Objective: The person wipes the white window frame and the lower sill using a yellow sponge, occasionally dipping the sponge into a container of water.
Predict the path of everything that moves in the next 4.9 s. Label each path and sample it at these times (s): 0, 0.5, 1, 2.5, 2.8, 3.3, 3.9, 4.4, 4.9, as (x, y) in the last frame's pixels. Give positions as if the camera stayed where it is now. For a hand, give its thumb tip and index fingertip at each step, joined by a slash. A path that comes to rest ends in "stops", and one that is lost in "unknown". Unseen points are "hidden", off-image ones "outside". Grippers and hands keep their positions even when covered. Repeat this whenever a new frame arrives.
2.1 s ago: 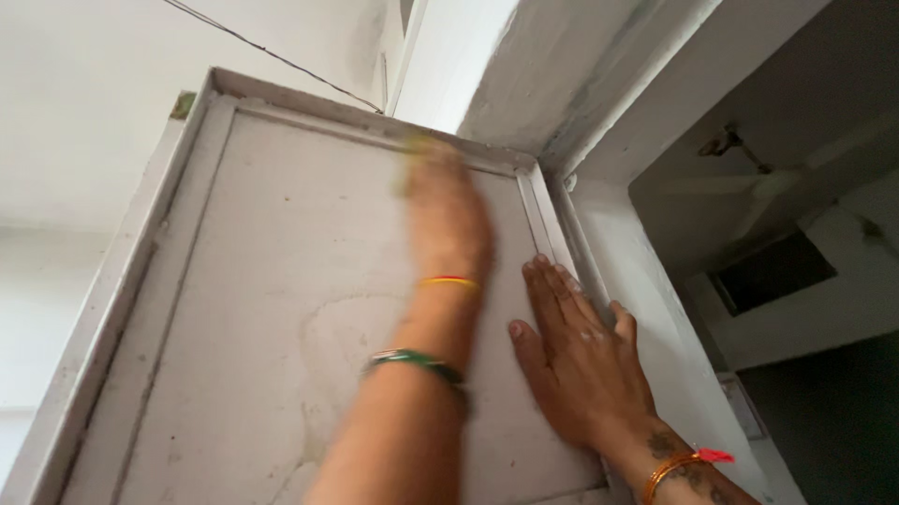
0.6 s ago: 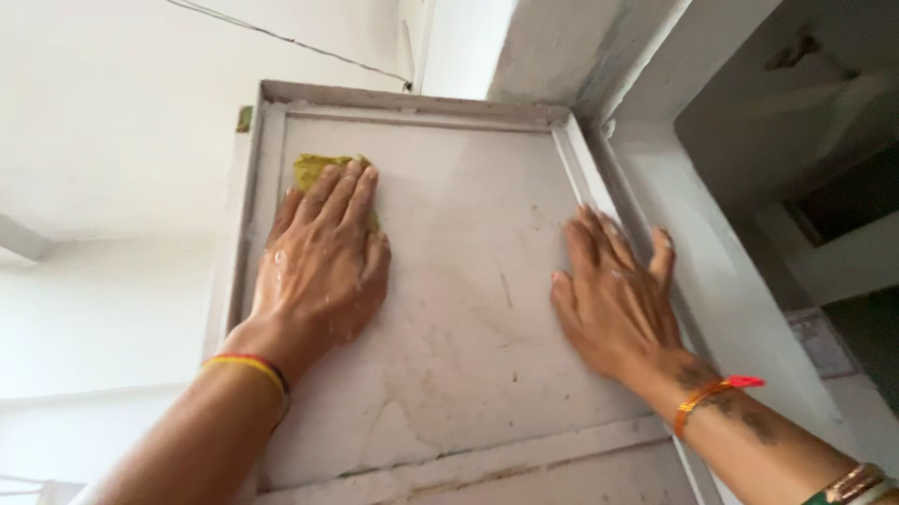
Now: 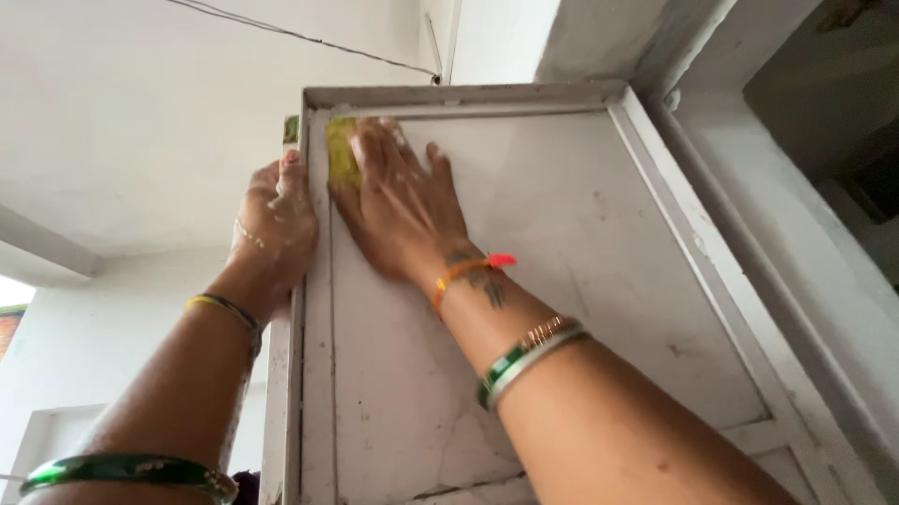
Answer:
yellow-green scrub sponge: (350, 149) (337, 270) (337, 265) (406, 205) (605, 138) (485, 125) (474, 108) (480, 126) (359, 116)
left hand: (297, 159)/(287, 174) (289, 146)/(311, 181) (301, 157)/(321, 207) (308, 165)/(277, 187) (348, 178)/(310, 117) (360, 184)/(334, 134) (363, 200)/(330, 132) (456, 117)/(461, 112) (326, 105)/(338, 87)
right hand: (330, 178)/(360, 116) (321, 333)/(322, 233) (321, 339)/(328, 238) (388, 270)/(391, 177) (554, 167)/(604, 110) (493, 159)/(477, 106) (466, 123)/(478, 90) (440, 190)/(507, 75) (564, 192)/(605, 139)

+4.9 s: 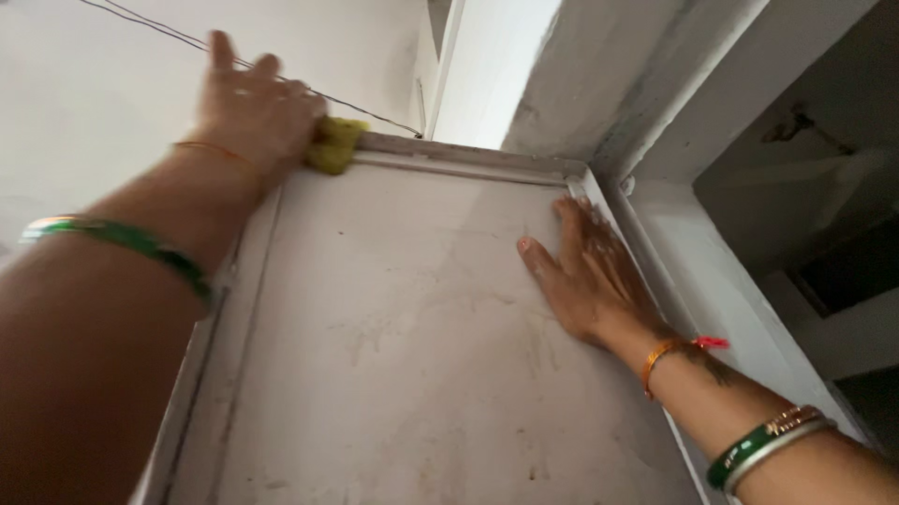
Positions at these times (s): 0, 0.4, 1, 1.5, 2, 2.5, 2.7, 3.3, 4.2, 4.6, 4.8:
yellow-green scrub sponge: (332, 143) (459, 145) (394, 148) (473, 140) (416, 145) (322, 181) (290, 328) (347, 189) (522, 237) (575, 374) (506, 232)
left hand: (299, 128)/(314, 112) (462, 143)/(453, 123) (382, 146)/(378, 117) (460, 163)/(460, 123) (376, 177)/(410, 142) (308, 212)/(289, 195) (272, 388)/(271, 348) (392, 245)/(369, 185) (560, 290)/(558, 234) (550, 390)/(592, 383) (503, 273)/(521, 214)
right hand: (523, 242)/(563, 197) (537, 253)/(569, 212) (552, 252)/(579, 214) (564, 251)/(586, 213) (563, 258)/(581, 224) (564, 260)/(572, 227) (565, 264)/(569, 231) (571, 277)/(572, 237) (645, 294)/(666, 245) (684, 326)/(664, 267) (671, 313)/(671, 270)

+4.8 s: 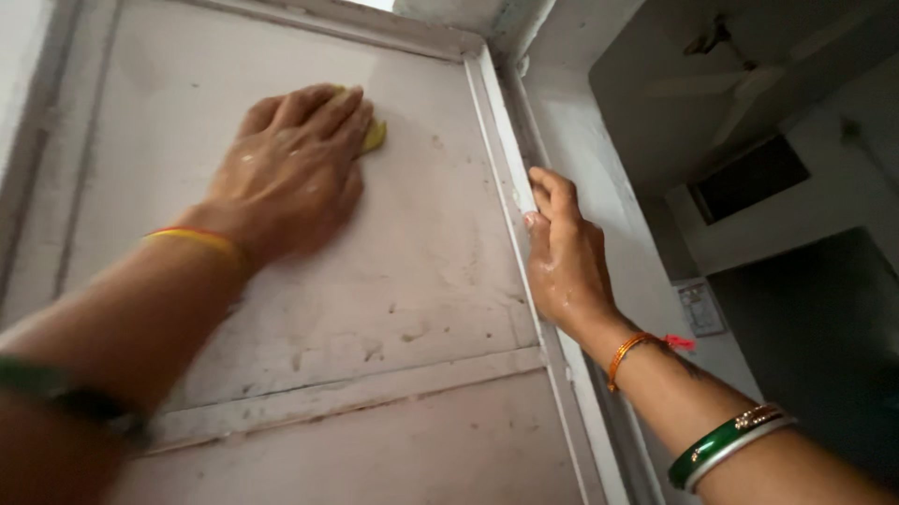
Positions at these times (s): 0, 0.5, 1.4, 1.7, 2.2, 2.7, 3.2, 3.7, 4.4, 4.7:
yellow-green scrub sponge: (361, 128) (492, 253) (468, 73) (477, 146) (493, 204) (465, 88) (504, 260) (470, 85) (231, 105) (435, 180)
left hand: (358, 175)/(380, 107) (480, 309)/(503, 263) (495, 98)/(478, 59) (499, 192)/(493, 134) (508, 266)/(513, 199) (481, 114)/(478, 81) (504, 350)/(530, 278) (511, 134)/(498, 86) (222, 153)/(210, 83) (469, 240)/(455, 169)
right hand: (531, 219)/(534, 176) (536, 222)/(527, 203) (543, 266)/(530, 221) (552, 264)/(534, 225) (531, 260)/(533, 227) (528, 262)/(530, 232) (549, 286)/(548, 240) (526, 275)/(511, 207) (541, 277)/(522, 229) (563, 282)/(538, 225)

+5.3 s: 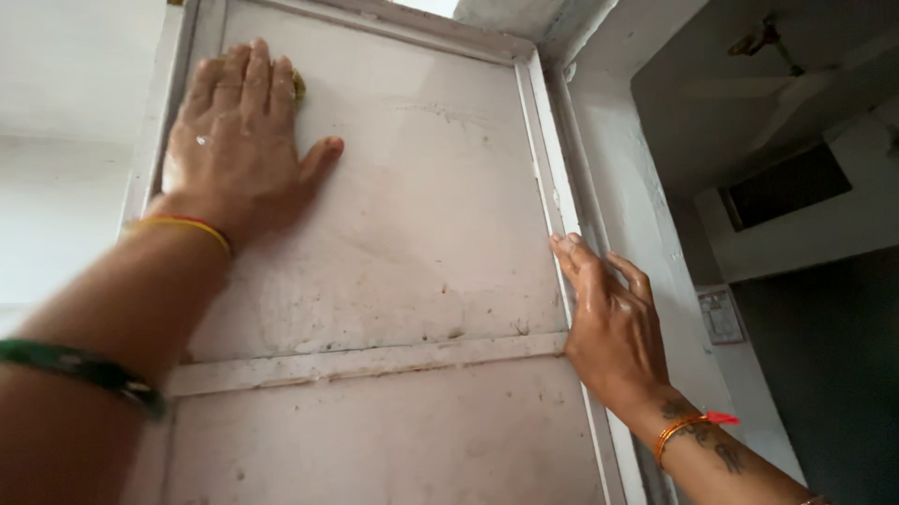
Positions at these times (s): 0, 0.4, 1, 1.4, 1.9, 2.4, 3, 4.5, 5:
yellow-green scrub sponge: (285, 87) (535, 257) (368, 190) (463, 233) (389, 72) (414, 78) (401, 72) (494, 294) (473, 334)
left hand: (348, 124)/(294, 24) (563, 331)/(557, 259) (433, 266)/(389, 180) (485, 293)/(493, 236) (394, 85)/(377, 58) (419, 108)/(429, 66) (423, 117)/(425, 66) (332, 301)/(329, 245) (289, 348)/(295, 283)
right hand: (603, 297)/(570, 244) (586, 283)/(580, 245) (595, 295)/(580, 255) (588, 293)/(571, 254) (592, 301)/(561, 251) (585, 294)/(540, 214) (574, 283)/(535, 216) (501, 320)/(512, 300) (496, 368)/(486, 340)

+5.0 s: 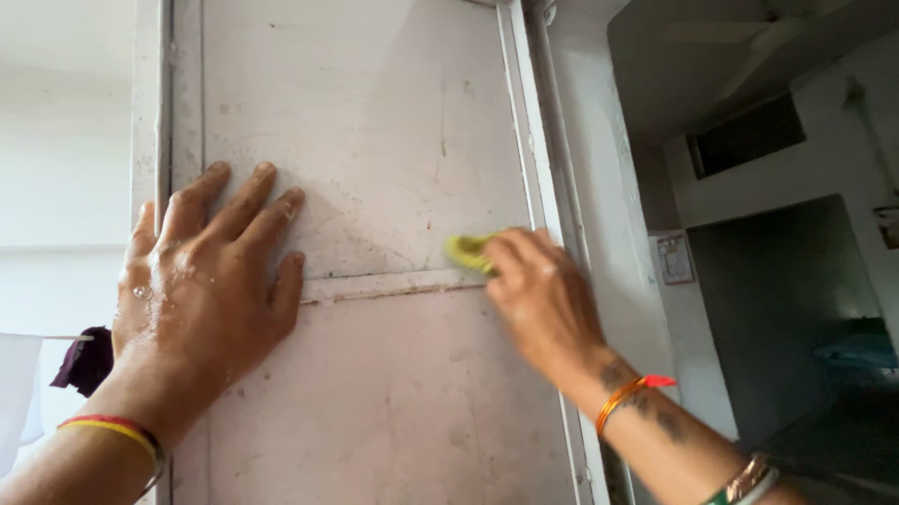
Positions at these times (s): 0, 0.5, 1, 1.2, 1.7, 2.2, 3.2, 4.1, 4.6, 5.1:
yellow-green scrub sponge: (475, 251) (443, 256) (474, 226) (458, 187) (431, 224) (460, 210) (503, 235) (426, 249) (518, 260) (512, 243)
left hand: (292, 261)/(292, 194) (272, 259)/(294, 215) (272, 261)/(295, 223) (273, 262)/(297, 226) (284, 264)/(308, 225) (293, 267)/(316, 221) (286, 273)/(309, 224) (340, 301)/(324, 217) (331, 301)/(319, 220) (329, 303)/(316, 225)
right hand: (497, 284)/(488, 257) (470, 281)/(472, 260) (483, 208)/(477, 194) (462, 190)/(469, 173) (462, 223)/(434, 223) (490, 215)/(459, 217) (512, 240)/(503, 248) (441, 261)/(417, 264) (527, 281)/(527, 267) (519, 262)/(525, 247)

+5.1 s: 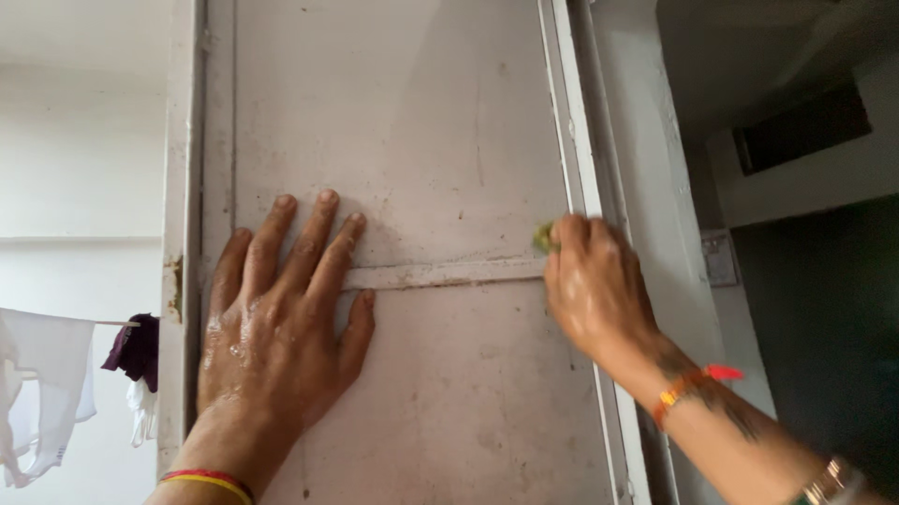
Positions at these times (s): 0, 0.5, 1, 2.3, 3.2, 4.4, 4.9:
yellow-green scrub sponge: (549, 237) (422, 260) (465, 268) (388, 300) (385, 309) (263, 212) (242, 52)
left hand: (364, 292)/(353, 216) (388, 305)/(387, 244) (417, 298)/(455, 241) (466, 390)/(437, 291) (460, 397)/(407, 288) (359, 330)/(251, 215) (260, 131)/(240, 62)
right hand: (556, 256)/(563, 241) (456, 303)/(429, 303) (515, 296)/(548, 212) (517, 352)/(552, 226) (534, 361)/(580, 225) (451, 355)/(499, 239) (435, 361)/(485, 241)

